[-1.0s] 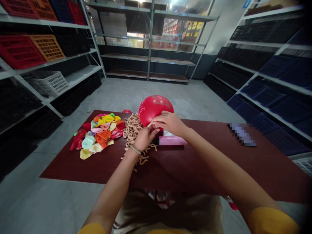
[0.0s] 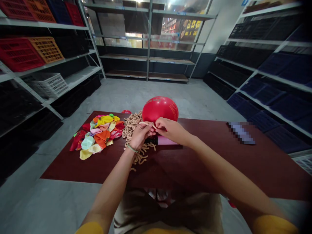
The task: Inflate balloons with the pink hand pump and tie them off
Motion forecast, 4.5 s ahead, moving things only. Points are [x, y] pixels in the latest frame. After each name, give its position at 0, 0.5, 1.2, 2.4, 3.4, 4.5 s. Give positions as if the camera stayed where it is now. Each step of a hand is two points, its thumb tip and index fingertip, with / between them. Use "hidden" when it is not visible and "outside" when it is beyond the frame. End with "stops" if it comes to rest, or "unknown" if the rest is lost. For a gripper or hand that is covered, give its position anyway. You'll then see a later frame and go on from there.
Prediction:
red printed balloon: [160, 110] [160, 111] [155, 109] [173, 113] [162, 110] [180, 109]
beige tie string: [148, 124] [146, 127] [142, 126] [150, 131] [153, 127] [158, 130]
left hand: [153, 124]/[153, 127] [156, 127]/[154, 128] [150, 124]/[147, 126] [155, 130]/[154, 130] [152, 123]/[152, 126] [158, 128]/[158, 132]
right hand: [157, 129]/[157, 128] [157, 124]/[154, 125] [153, 125]/[154, 127] [157, 129]/[158, 130] [160, 126]/[161, 128] [166, 132]/[166, 135]

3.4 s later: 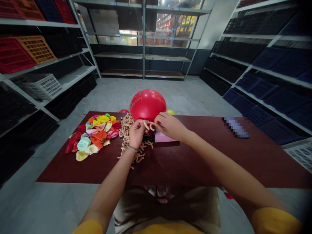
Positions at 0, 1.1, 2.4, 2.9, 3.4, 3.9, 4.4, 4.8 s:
red printed balloon: [148, 106] [167, 106] [177, 112] stops
pink hand pump: [163, 138] [163, 138] [163, 138] [160, 138] [166, 139] [166, 139] [160, 138] [165, 131]
orange balloon: [98, 138] [98, 138] [98, 138] [98, 138] [98, 138] [98, 140] [112, 139] [131, 122]
beige tie string: [149, 125] [154, 128] hidden hidden hidden hidden hidden hidden
left hand: [147, 121]/[148, 124] [154, 126]/[154, 129] [166, 122]/[166, 112] [137, 133]/[137, 130] [102, 146]/[98, 149] [95, 148]/[99, 148] [116, 135]/[120, 134] [130, 118]/[134, 118]
right hand: [155, 123]/[157, 126] [162, 130]/[162, 133] [179, 124]/[175, 117] [166, 133]/[162, 131] [139, 143]/[134, 142] [134, 146]/[130, 145] [161, 141]/[158, 130] [169, 136]/[167, 126]

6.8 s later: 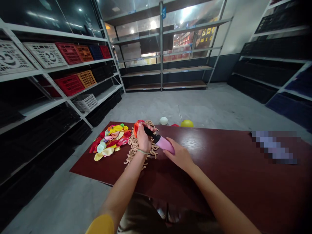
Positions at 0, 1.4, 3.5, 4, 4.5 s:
pink hand pump: [163, 143] [161, 145] [163, 144] [170, 141] [167, 142]
orange balloon: [136, 128] [130, 120] [116, 125] [108, 126] [120, 123]
left hand: [141, 122]/[146, 125] [142, 124]/[145, 131] [128, 127]/[134, 129] [122, 129]/[128, 129] [133, 128]/[139, 127]
right hand: [165, 150]/[166, 138] [165, 153]/[166, 143] [170, 149]/[171, 142] [179, 145]/[178, 137] [176, 146]/[174, 138]

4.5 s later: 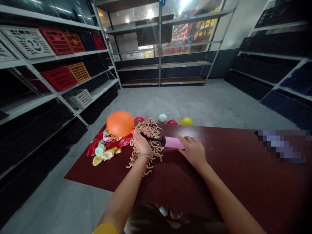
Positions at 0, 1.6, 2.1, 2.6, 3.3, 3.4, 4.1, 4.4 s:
pink hand pump: [172, 142] [174, 140] [174, 141] [164, 143] [165, 144] [164, 144] [172, 142] [181, 138]
orange balloon: [120, 124] [102, 131] [113, 125] [121, 124] [122, 121] [127, 119] [141, 101] [111, 132]
left hand: [136, 128]/[142, 128] [127, 129]/[131, 131] [133, 128]/[139, 132] [136, 128]/[142, 129] [142, 128]/[145, 132] [140, 127]/[143, 131] [150, 120]/[155, 127] [134, 124]/[140, 128]
right hand: [182, 146]/[180, 138] [184, 144]/[181, 135] [184, 144]/[181, 136] [175, 148]/[170, 137] [173, 151]/[171, 142] [175, 151]/[173, 141] [178, 150]/[178, 141] [192, 143]/[191, 135]

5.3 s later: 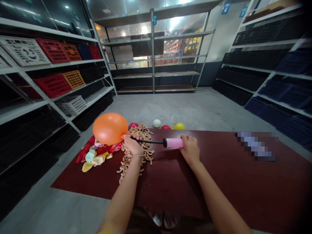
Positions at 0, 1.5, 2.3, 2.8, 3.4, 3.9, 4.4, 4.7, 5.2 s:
pink hand pump: [173, 143] [164, 144] [161, 145] [170, 143] [160, 145] [158, 146] [168, 143] [155, 147] [163, 146]
orange balloon: [111, 128] [103, 135] [109, 133] [107, 131] [109, 132] [106, 132] [104, 133] [103, 134] [100, 133]
right hand: [182, 145]/[180, 138] [176, 149]/[174, 140] [173, 149]/[168, 141] [181, 144]/[176, 137] [173, 150]/[166, 140] [170, 152]/[165, 141] [178, 146]/[175, 137] [167, 153]/[162, 142] [173, 149]/[171, 141]

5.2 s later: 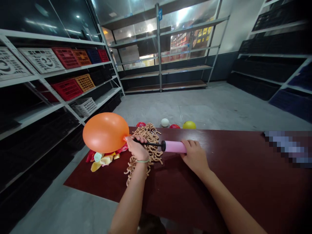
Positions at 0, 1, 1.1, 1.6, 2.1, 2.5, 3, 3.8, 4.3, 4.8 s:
pink hand pump: [173, 147] [166, 149] [167, 147] [168, 148] [165, 154] stops
orange balloon: [106, 133] [112, 135] [115, 133] [82, 128] [142, 124] [174, 121] [169, 121] [173, 122] [169, 119] [180, 127]
left hand: [128, 136]/[134, 138] [137, 135]/[143, 139] [138, 135]/[144, 138] [111, 126]/[118, 133] unknown
right hand: [184, 151]/[181, 142] [176, 155]/[171, 143] [176, 154]/[172, 142] [177, 153]/[174, 141] [173, 158]/[170, 145] [175, 156]/[169, 151] [160, 142]/[148, 137] [161, 136]/[156, 135] [158, 141]/[146, 136] [162, 166]/[159, 165]

